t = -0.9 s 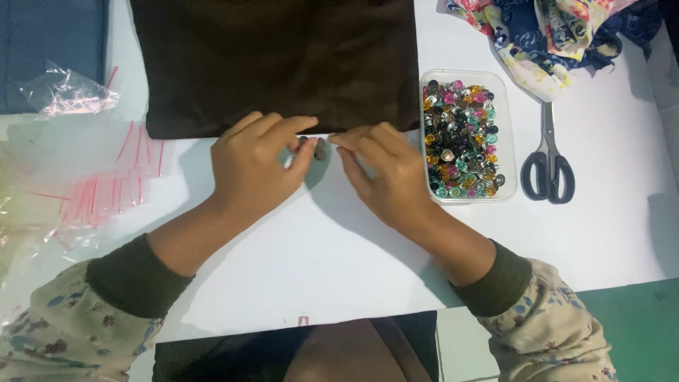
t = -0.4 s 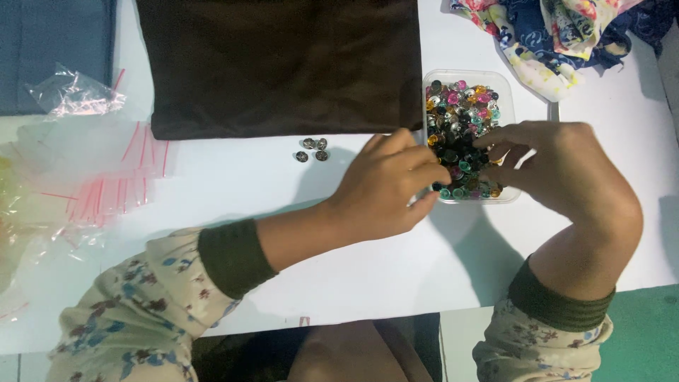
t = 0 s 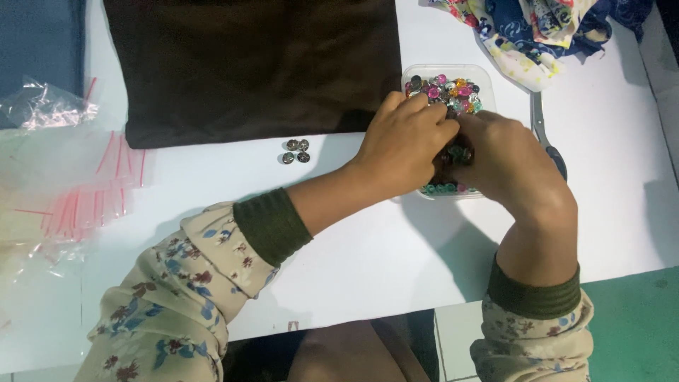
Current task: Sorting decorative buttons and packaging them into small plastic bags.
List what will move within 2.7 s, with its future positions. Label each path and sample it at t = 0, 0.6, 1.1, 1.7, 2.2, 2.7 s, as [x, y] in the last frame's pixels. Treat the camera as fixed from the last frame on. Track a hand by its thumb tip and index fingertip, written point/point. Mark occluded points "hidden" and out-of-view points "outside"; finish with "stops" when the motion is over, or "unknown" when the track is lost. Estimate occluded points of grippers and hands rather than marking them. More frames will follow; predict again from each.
small dark decorative button: hidden hidden hidden hidden [452, 117] [415, 84]
left hand: [420, 146]/[439, 141] [441, 112]/[456, 94] [435, 122]/[452, 97] [445, 134]/[440, 129] [447, 115]/[445, 121] [413, 79]/[407, 85]
right hand: [456, 175]/[452, 138] [466, 114]/[456, 101] [472, 109]/[461, 100] [475, 141]/[461, 137] [472, 126]/[469, 120] [445, 91]/[443, 100]

